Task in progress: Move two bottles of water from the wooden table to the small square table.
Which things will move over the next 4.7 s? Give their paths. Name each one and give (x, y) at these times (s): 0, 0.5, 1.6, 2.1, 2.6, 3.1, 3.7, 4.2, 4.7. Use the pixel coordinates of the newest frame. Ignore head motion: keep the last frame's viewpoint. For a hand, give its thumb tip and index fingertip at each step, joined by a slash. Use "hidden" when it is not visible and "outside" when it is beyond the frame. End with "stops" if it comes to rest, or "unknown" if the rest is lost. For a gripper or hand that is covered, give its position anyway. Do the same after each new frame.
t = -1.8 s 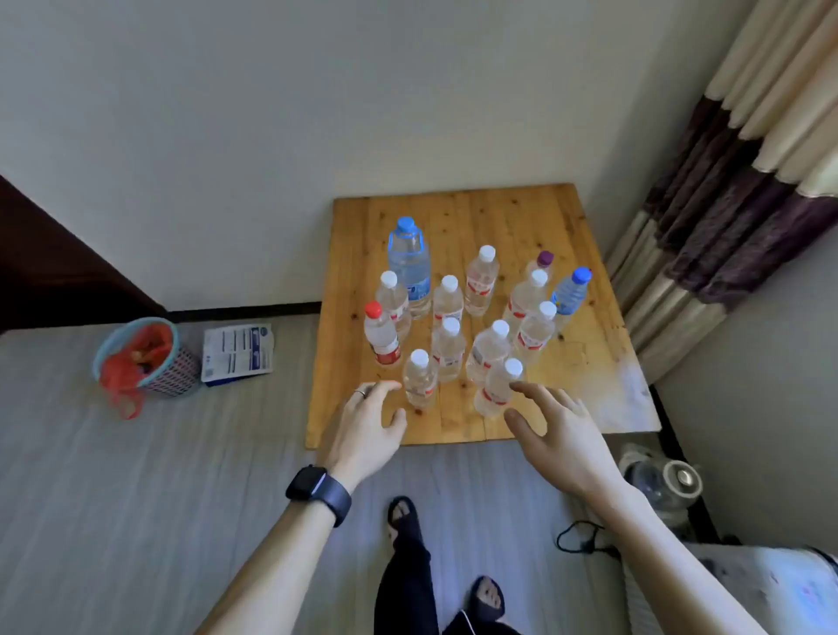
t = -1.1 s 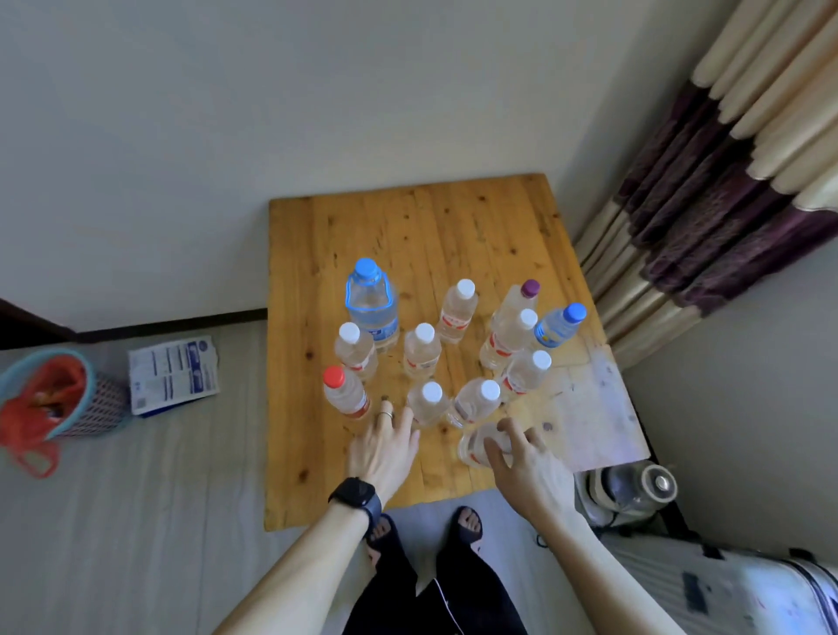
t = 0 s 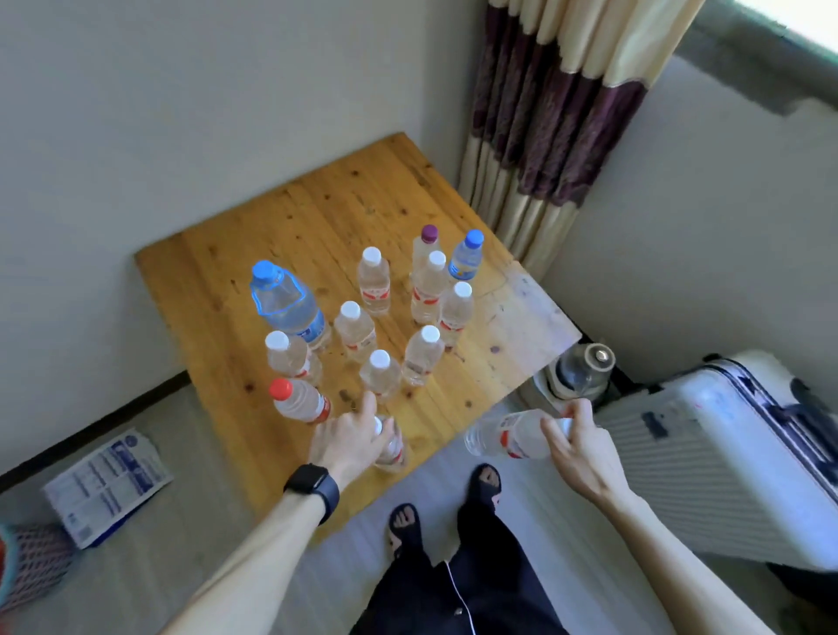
clear water bottle with white cap and red-white label: (388, 445) (581, 506) outside hidden hidden hidden hidden hidden hidden
clear water bottle with white cap and red-white label: (515, 436) (726, 628) hidden hidden hidden hidden hidden hidden hidden
left hand: (390, 409)/(369, 403) (613, 501)/(590, 480) unknown
right hand: (547, 419)/(565, 424) (772, 623)/(767, 632) unknown

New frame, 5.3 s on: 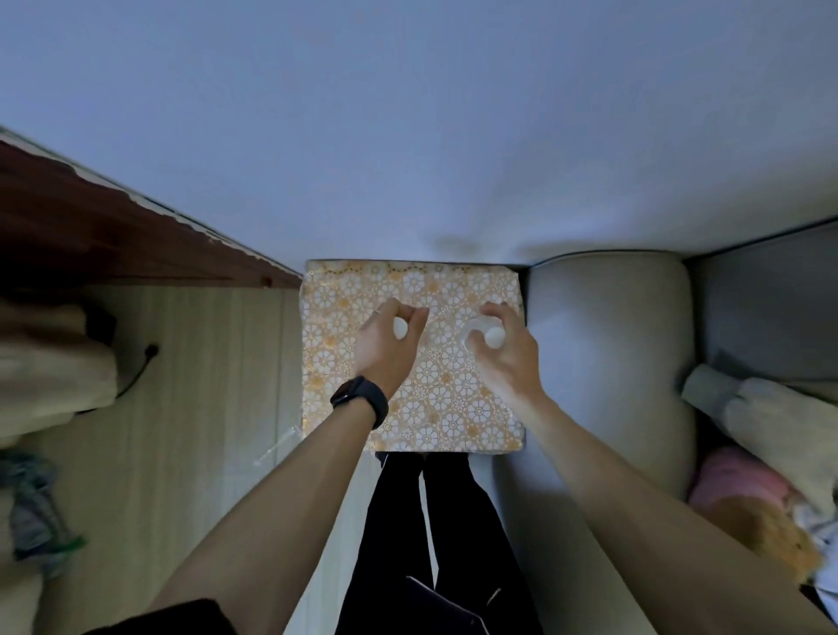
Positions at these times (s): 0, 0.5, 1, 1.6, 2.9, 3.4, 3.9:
clear water bottle with white cap and red-white label: (399, 333) (401, 342) (418, 320) (464, 266) (467, 263) (467, 263) hidden
clear water bottle with white cap and red-white label: (484, 336) (486, 339) (503, 319) (516, 269) (511, 263) (511, 263) hidden
left hand: (426, 307)/(414, 322) (435, 347)/(393, 315) (435, 341)/(419, 295) (469, 288)/(444, 243) (466, 335)/(446, 300) (261, 565)/(248, 505) outside
right hand: (472, 333)/(480, 309) (459, 358)/(499, 318) (479, 327)/(509, 298) (491, 271)/(538, 244) (507, 355)/(522, 318) (312, 549)/(289, 492) unknown

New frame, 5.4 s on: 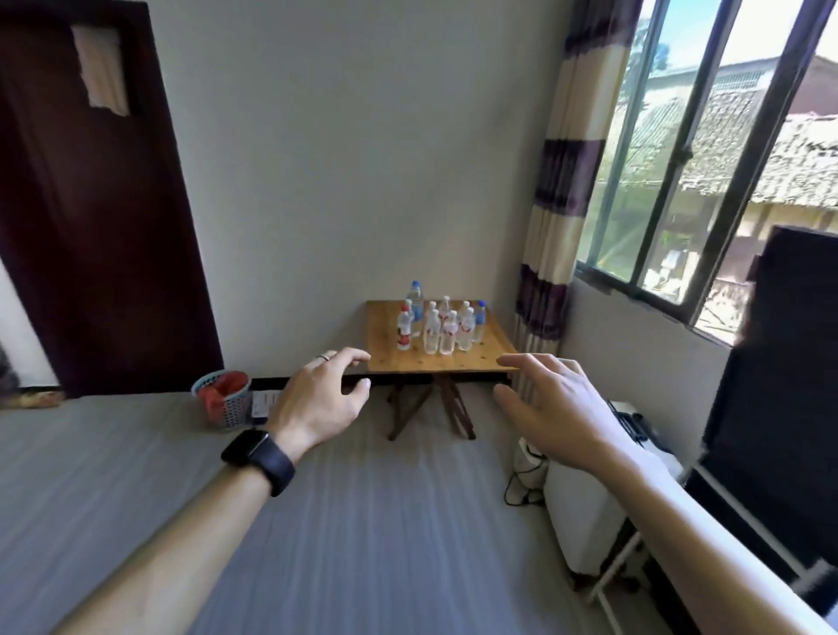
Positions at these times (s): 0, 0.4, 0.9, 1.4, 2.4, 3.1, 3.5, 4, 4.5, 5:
clear water bottle with white cap and red-white label: (432, 333) (432, 333) (432, 333) (432, 333) (432, 331) (430, 335) (432, 332) (450, 322) (521, 374) (554, 493)
clear water bottle with white cap and red-white label: (449, 333) (449, 333) (449, 333) (449, 333) (449, 333) (450, 334) (450, 330) (476, 332) (513, 379) (496, 508)
left hand: (366, 382)/(369, 362) (405, 313)/(407, 303) (422, 293)/(423, 287) (431, 309)/(428, 306) (432, 324)/(435, 313) (439, 325)/(430, 319) (439, 323)/(432, 318) (457, 307)/(455, 305) (528, 353)/(533, 357) (556, 465)/(571, 476)
right hand: (498, 386)/(497, 355) (491, 300)/(493, 285) (477, 291)/(480, 287) (464, 304)/(466, 302) (445, 324)/(460, 322) (442, 322)/(452, 320) (443, 320)/(449, 318) (473, 314)/(480, 316) (518, 353)/(529, 359) (518, 473)/(522, 500)

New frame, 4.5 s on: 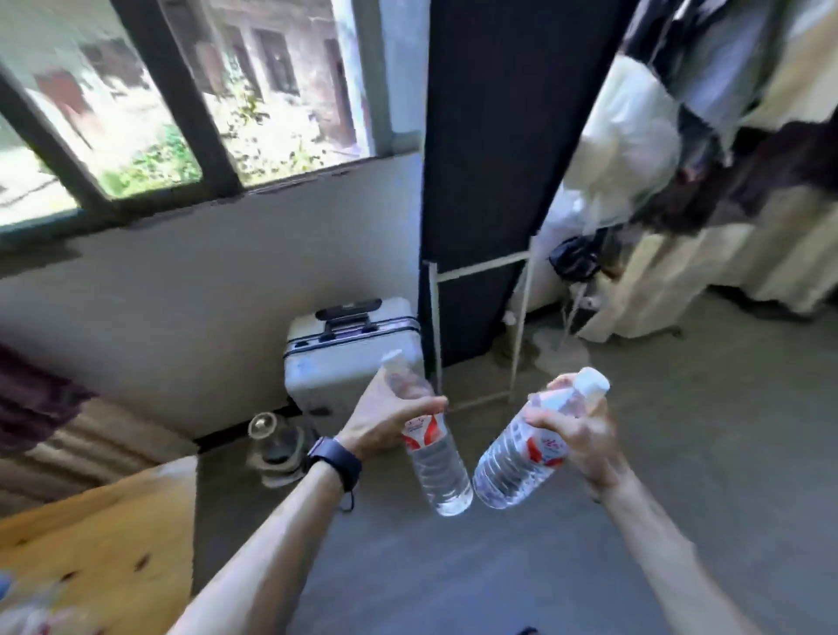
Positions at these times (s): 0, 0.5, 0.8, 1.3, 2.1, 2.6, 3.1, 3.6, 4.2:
clear water bottle with white cap and red-white label: (427, 436) (729, 387) (832, 337) outside outside outside outside outside outside
clear water bottle with white cap and red-white label: (537, 441) outside outside outside outside outside outside outside outside
left hand: (443, 405)/(422, 401) (772, 372)/(736, 361) outside outside outside outside outside outside outside
right hand: (526, 417)/(544, 395) outside outside outside outside outside outside outside outside

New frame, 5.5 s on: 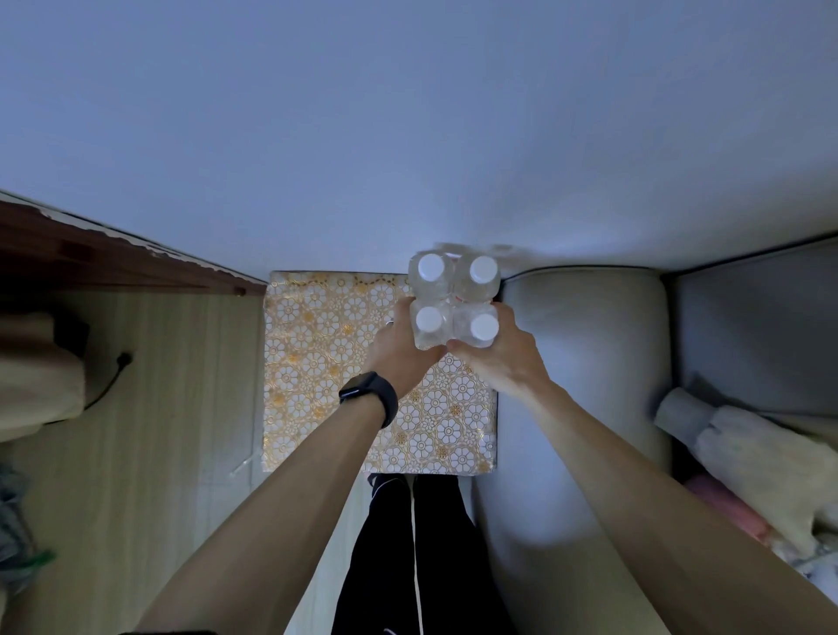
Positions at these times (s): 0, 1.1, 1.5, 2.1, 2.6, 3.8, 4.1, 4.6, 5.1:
left hand: (442, 341)/(413, 302) (430, 374)/(401, 316) (359, 451)/(321, 368) outside outside unknown
right hand: (448, 340)/(479, 310) (471, 385)/(499, 331) (401, 491)/(419, 431) outside unknown

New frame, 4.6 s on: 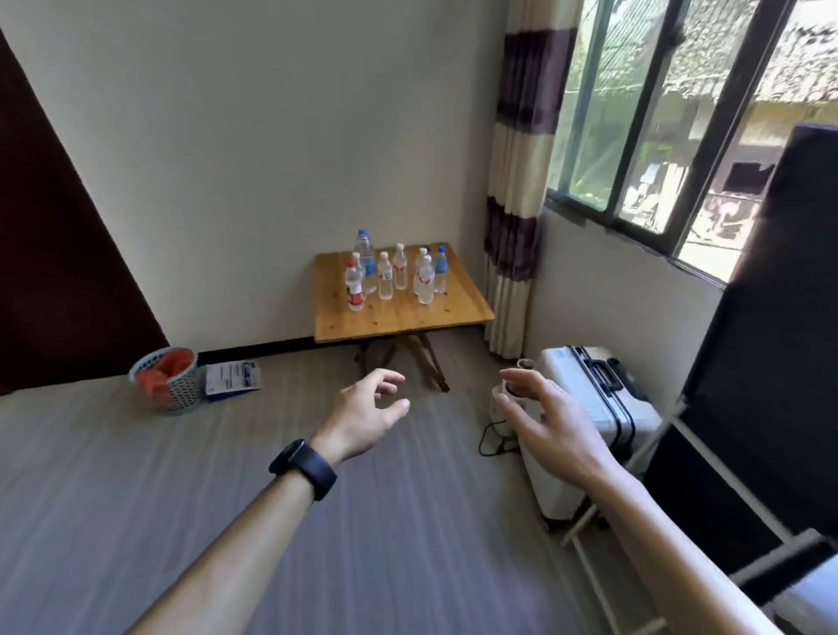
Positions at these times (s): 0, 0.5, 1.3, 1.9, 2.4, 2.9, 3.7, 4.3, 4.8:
water bottle with red cap and red label: (354, 285) (354, 285) (354, 285) (354, 285) (354, 285) (334, 295) (339, 305) (382, 307) (436, 380)
clear water bottle with white cap and red-white label: (357, 268) (357, 268) (357, 268) (357, 268) (357, 268) (358, 276) (371, 292) (398, 315) (423, 410)
left hand: (408, 404)/(405, 384) (398, 293)/(393, 284) (369, 263)/(366, 259) (354, 265)/(344, 264) (356, 270)/(353, 270) (334, 273)/(330, 280) (348, 284)/(342, 289) (394, 291)/(390, 290) (446, 363)/(449, 362)
right hand: (498, 399)/(497, 377) (458, 264)/(455, 257) (408, 245)/(406, 243) (377, 249)/(377, 250) (355, 260)/(353, 253) (355, 263)/(358, 260) (369, 274)/(374, 278) (400, 293)/(408, 301) (435, 380)/(437, 394)

